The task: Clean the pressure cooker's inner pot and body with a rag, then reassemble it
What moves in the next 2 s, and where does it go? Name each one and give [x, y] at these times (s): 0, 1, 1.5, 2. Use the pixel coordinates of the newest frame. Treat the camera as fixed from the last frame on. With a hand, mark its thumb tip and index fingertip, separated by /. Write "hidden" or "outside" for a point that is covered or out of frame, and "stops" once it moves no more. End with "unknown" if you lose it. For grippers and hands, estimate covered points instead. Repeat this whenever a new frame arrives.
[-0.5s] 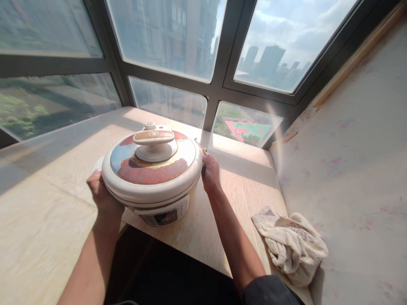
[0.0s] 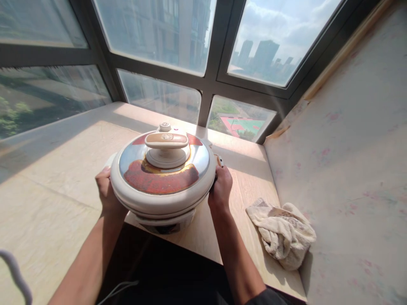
white pressure cooker with lid: [163, 178] [240, 192] [257, 192] [257, 193]
left hand: [116, 168]/[114, 181] [197, 166]/[198, 178] unknown
right hand: [216, 167]/[214, 167] [292, 190]/[290, 195] [324, 196]/[316, 196] [328, 214]/[319, 206]

